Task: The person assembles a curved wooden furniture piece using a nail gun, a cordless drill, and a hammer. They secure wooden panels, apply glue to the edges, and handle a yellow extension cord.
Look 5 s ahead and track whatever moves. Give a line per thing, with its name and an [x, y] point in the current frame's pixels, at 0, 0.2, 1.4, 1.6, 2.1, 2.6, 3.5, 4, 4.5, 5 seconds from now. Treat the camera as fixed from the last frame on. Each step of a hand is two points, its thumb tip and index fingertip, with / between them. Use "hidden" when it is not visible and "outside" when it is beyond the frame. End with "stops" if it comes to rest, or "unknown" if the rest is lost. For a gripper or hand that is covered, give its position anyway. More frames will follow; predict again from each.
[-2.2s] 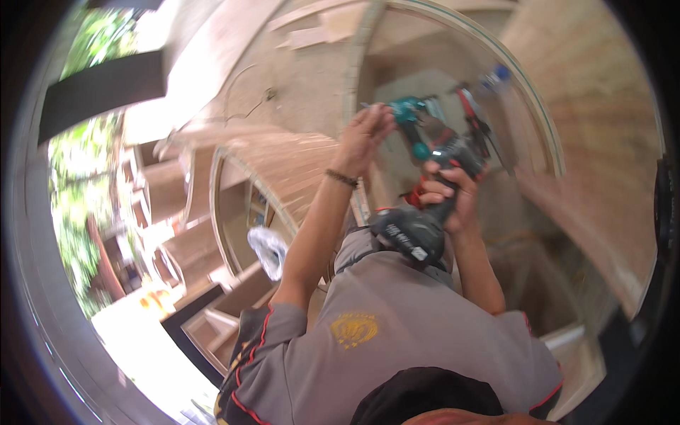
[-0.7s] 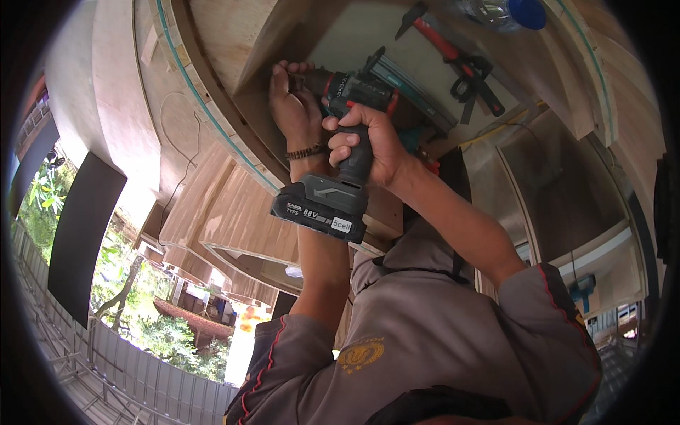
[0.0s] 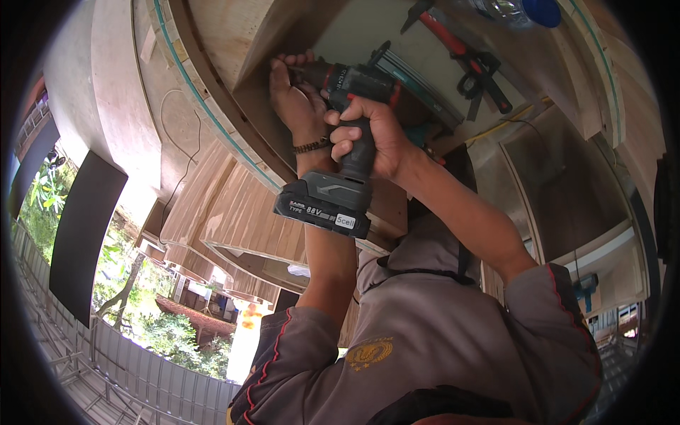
black and red cordless drill: [351, 138] [349, 135] [336, 137] [335, 136] [328, 137] [334, 145] [329, 302] [308, 292] [287, 242] [289, 240]
left hand: [273, 63]/[284, 55] [274, 70]/[289, 56] [249, 124]/[225, 123] [248, 129]/[219, 124] [245, 133]/[217, 126] [248, 116]/[229, 103] [364, 313]/[326, 289] [328, 308]/[314, 294] [291, 243]/[297, 245] [290, 238]/[292, 246]
right hand: [345, 114]/[340, 108] [339, 112]/[332, 108] [330, 120]/[328, 109] [327, 118]/[325, 107] [321, 113]/[316, 101] [334, 127]/[319, 120] [346, 332]/[300, 304] [332, 341]/[296, 334] [394, 269]/[377, 254] [472, 153]/[472, 129]

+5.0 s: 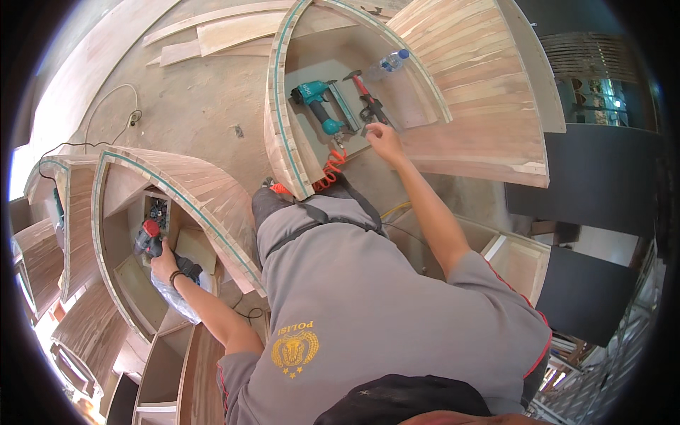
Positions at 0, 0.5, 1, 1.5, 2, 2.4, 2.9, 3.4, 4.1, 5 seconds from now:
red and black hammer: [367, 98] [360, 95] [364, 65] [332, 23] [334, 24] [337, 37] [337, 47] [352, 61] [357, 91] [361, 98]
left hand: [165, 239]/[158, 261] [221, 164]/[210, 163] [299, 44]/[299, 21] [301, 44]/[300, 19] [300, 43]/[301, 17] [301, 43]/[300, 17] [294, 47]/[299, 17] [292, 47]/[298, 17] [297, 53]/[289, 37] [291, 268]/[273, 279]
right hand: [368, 136]/[367, 127] [367, 120]/[372, 106] [364, 86]/[365, 82] [338, 40]/[341, 25] [339, 42]/[342, 26] [343, 57]/[346, 40] [345, 68]/[348, 51] [358, 82]/[360, 67] [369, 117]/[366, 98] [354, 125]/[343, 106]

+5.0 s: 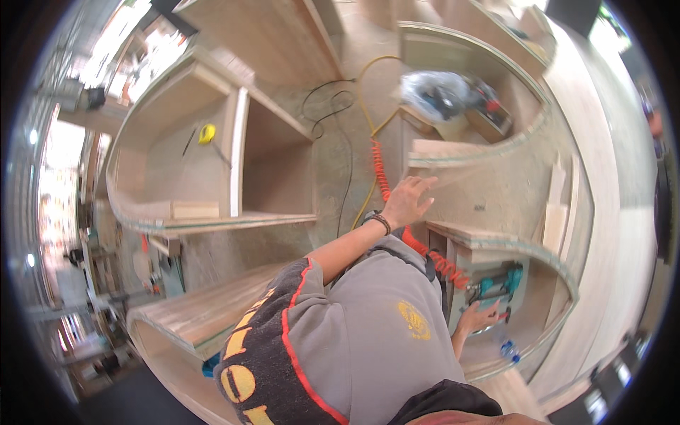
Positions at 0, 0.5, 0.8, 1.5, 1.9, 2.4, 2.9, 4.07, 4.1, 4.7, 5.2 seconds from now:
small white glue bottle: hidden hidden hidden hidden hidden hidden hidden [510, 11] [507, 4] outside outside
left hand: [428, 198]/[430, 176] [239, 149]/[230, 145] [266, 138]/[260, 131] [370, 158]/[372, 148] [360, 123]/[362, 117] [314, 60]/[315, 57] [322, 52]/[324, 52] [350, 4]/[349, 6] [354, 1]/[354, 3] outside [348, 5]/[359, 7]
right hand: [478, 304]/[498, 301] [422, 277]/[424, 276] [419, 245]/[422, 243] [460, 181]/[462, 184] [471, 173]/[479, 194] [480, 188]/[483, 210] [496, 51]/[507, 52] [510, 13]/[514, 12] [508, 8]/[511, 5] outside outside

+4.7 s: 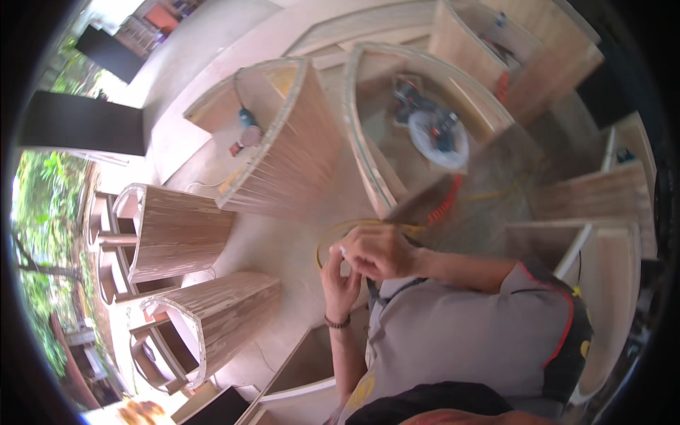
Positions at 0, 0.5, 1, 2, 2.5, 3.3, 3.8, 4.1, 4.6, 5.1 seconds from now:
small white glue bottle: [342, 251] [461, 246] [587, 165] [590, 91] [548, 32] [485, 5] [473, 2] [467, 0] stops
left hand: [362, 261]/[351, 245] [458, 255]/[456, 238] [570, 206]/[563, 197] [522, 59]/[517, 56] [464, 23]/[458, 16] [459, 18]/[454, 16] stops
right hand: [355, 255]/[351, 249] [473, 253]/[477, 237] [588, 165]/[585, 158] [590, 91]/[590, 92] [550, 33]/[548, 33] [486, 5]/[485, 6] [474, 2]/[472, 2] [468, 0]/[467, 0] stops

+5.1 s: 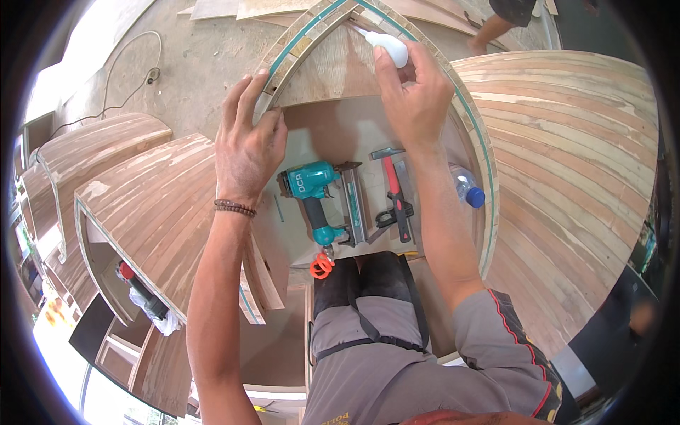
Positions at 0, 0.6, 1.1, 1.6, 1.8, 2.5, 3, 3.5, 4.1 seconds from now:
small white glue bottle: [388, 48] [385, 50] [376, 57] [369, 64] [364, 67] [361, 72] [355, 77] [343, 92] [396, 63]
right hand: [379, 52]/[390, 47] [378, 55]/[388, 50] [368, 61]/[378, 54] [361, 69]/[371, 62] [357, 73]/[366, 65] [355, 78]/[365, 70] [348, 85]/[356, 75] [336, 102]/[345, 90] [388, 68]/[398, 65]

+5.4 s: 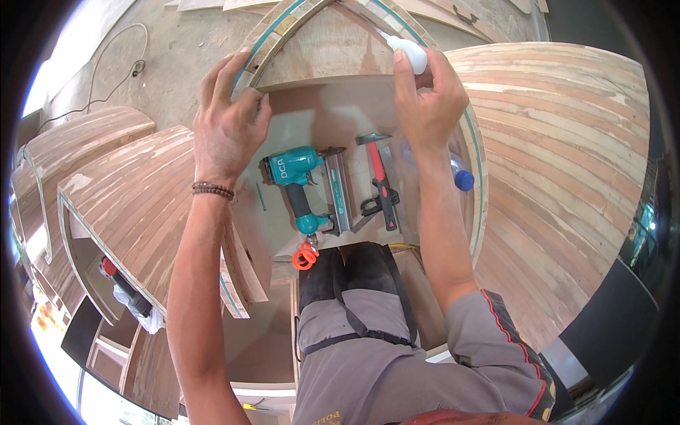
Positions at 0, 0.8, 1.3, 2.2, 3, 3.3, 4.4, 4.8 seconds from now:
small white glue bottle: [408, 53] [430, 76] [449, 160] [424, 394] [308, 362] [354, 229] [364, 196] [364, 196]
left hand: [264, 98]/[260, 99] [261, 98]/[257, 99] [266, 99]/[259, 96] [323, 248]/[330, 219] [318, 330]/[309, 308] [308, 328]/[295, 312] [334, 304]/[333, 297] [339, 299]/[338, 295]
right hand: [400, 56]/[409, 55] [418, 72]/[427, 70] [416, 139]/[413, 128] [385, 333]/[393, 317] [322, 303]/[324, 293] [350, 193]/[354, 183] [356, 212]/[349, 197] [341, 269]/[324, 272]

